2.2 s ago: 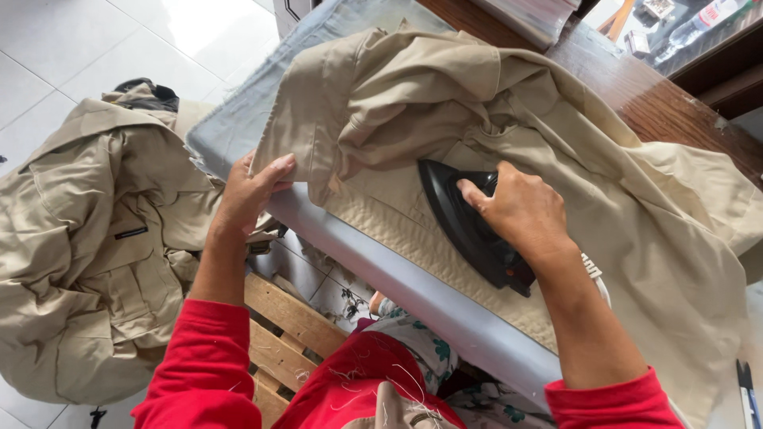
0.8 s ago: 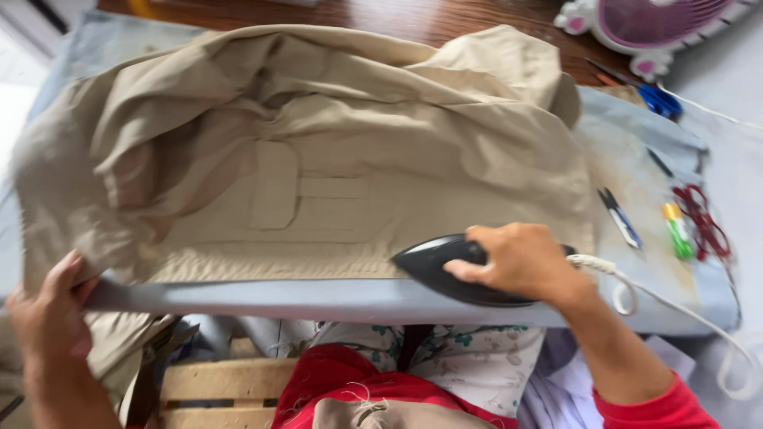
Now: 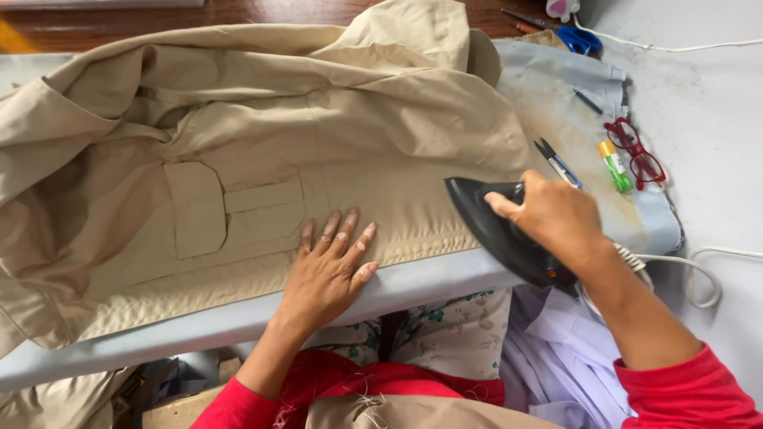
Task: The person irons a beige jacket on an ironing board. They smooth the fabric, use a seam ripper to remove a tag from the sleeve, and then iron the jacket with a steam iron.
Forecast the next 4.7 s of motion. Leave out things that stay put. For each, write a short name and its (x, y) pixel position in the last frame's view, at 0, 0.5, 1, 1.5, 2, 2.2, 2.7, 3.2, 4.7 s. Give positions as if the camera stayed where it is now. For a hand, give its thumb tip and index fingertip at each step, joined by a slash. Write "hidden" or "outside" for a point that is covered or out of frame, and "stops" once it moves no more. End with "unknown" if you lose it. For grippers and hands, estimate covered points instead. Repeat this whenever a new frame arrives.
black steam iron: (515, 231) (488, 242) (370, 231) (239, 232) (236, 254) (240, 254) (236, 250) (260, 285) (185, 325)
left hand: (380, 272)/(376, 233) (331, 282)/(326, 245) (205, 276)/(184, 257) (130, 301)/(92, 276) (97, 304)/(65, 276) (69, 302)/(48, 282) (8, 301)/outside (11, 300)/outside outside
right hand: (490, 204)/(529, 198) (480, 248)/(498, 224) (354, 222)/(388, 204) (199, 225)/(236, 184) (193, 243)/(232, 200) (196, 243)/(239, 207) (197, 240)/(247, 217) (239, 279)/(282, 257) (147, 328)/(191, 277)

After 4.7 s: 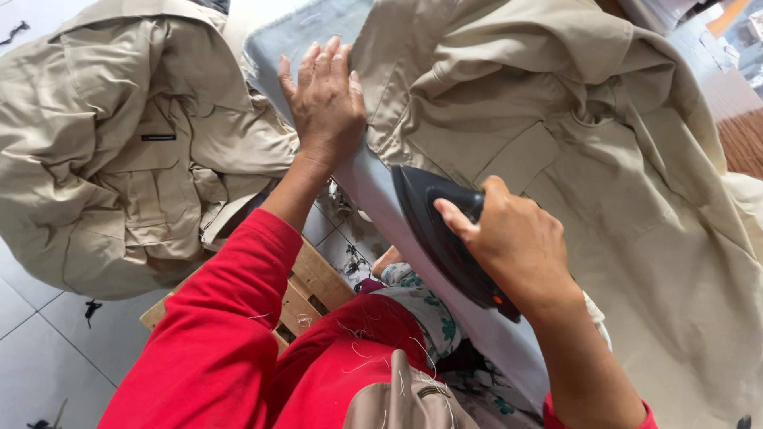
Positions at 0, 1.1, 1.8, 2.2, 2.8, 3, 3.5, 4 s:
black steam iron: (455, 238) (453, 238) (461, 247) (464, 244) (508, 294) (517, 312) (580, 361) (641, 399)
beige jacket: (578, 173) (564, 165) (566, 162) (567, 165) (574, 179) (574, 179) (562, 191) (562, 191)
left hand: (357, 85)/(351, 56) (358, 48)/(343, 70) (356, 50)/(336, 72) (355, 50)/(338, 72) (354, 54)/(340, 73) (353, 55)/(337, 75) (373, 79)/(373, 67) (528, 310)/(551, 277)
right hand: (443, 214)/(493, 216) (436, 210)/(489, 211) (451, 227)/(501, 233) (455, 222)/(504, 228) (503, 281)/(548, 284) (513, 302)/(559, 299) (574, 350)/(622, 359) (634, 383)/(665, 410)

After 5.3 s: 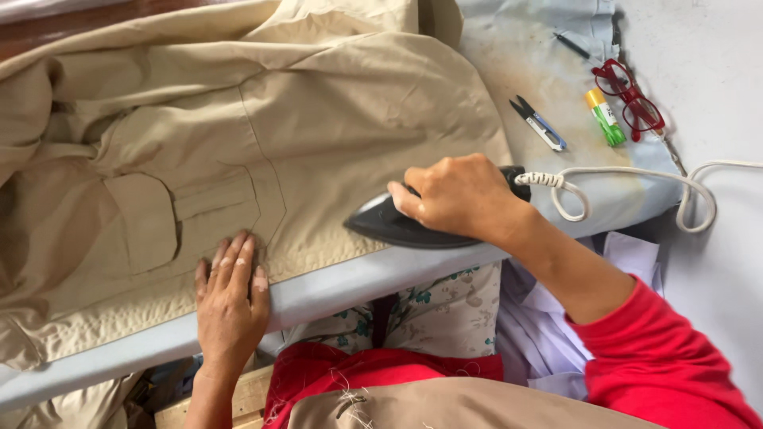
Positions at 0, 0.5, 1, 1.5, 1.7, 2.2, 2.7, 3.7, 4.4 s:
black steam iron: (432, 213) (454, 226) (487, 200) (391, 201) (365, 174) (391, 210) (506, 205) (580, 201) (549, 112)
right hand: (398, 194)/(429, 199) (430, 205)/(454, 210) (464, 168)/(490, 180) (362, 174)/(395, 173) (330, 138)/(364, 146) (360, 183)/(402, 191) (501, 157)/(526, 184) (596, 138)/(598, 185) (523, 53)/(548, 40)

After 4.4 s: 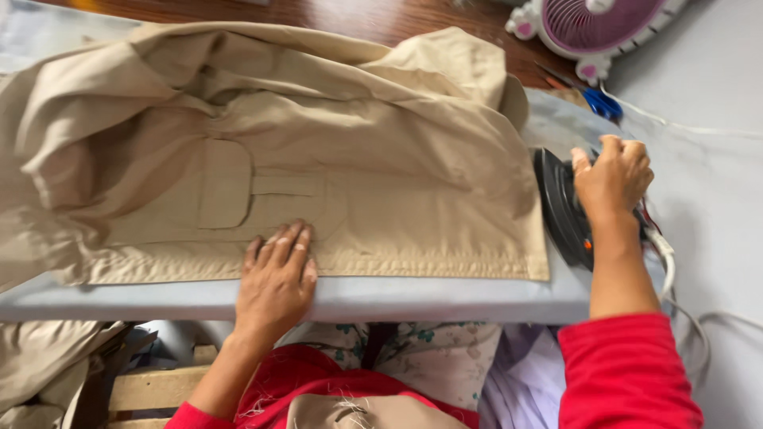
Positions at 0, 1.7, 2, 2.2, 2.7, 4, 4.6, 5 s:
beige jacket: (286, 161) (279, 220) (283, 228) (281, 230) (229, 246) (295, 286) (328, 273) (328, 278)
left hand: (310, 270)/(310, 236) (14, 159)/(30, 145) (156, 187)/(141, 147) (80, 164)/(27, 136) (59, 176)/outside (109, 220)/(112, 200) (220, 183)/(212, 183) (233, 183)/(222, 182)
right hand: (576, 157)/(597, 154) (475, 305)/(461, 284) unknown

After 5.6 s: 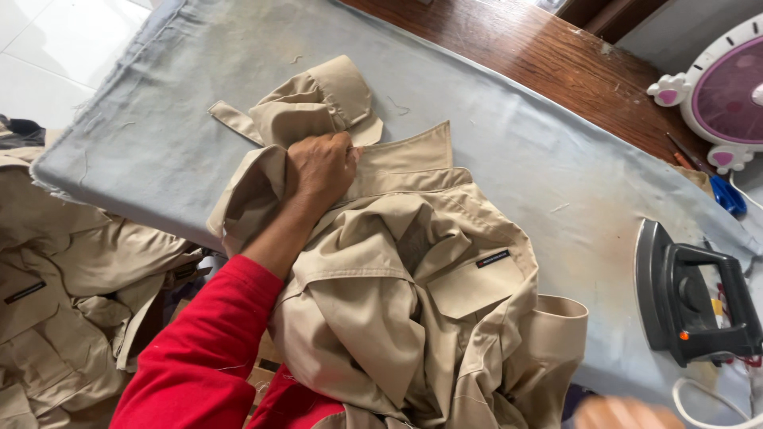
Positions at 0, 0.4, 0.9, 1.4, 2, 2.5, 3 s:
beige jacket: (399, 280) (398, 277) (396, 292) (406, 299) (403, 335) (388, 342) (353, 348)
left hand: (360, 156)/(345, 160) (374, 146)/(374, 163) (408, 198)/(414, 198) (412, 195)/(382, 216) (340, 317)/(323, 295) (329, 330)/(314, 230) (335, 360)/(336, 349)
right hand: (578, 348)/(545, 326) (571, 369)/(556, 359) (457, 244)/(458, 240) outside (519, 352)/(514, 341) (446, 411)/(453, 383) (401, 357)/(396, 345)

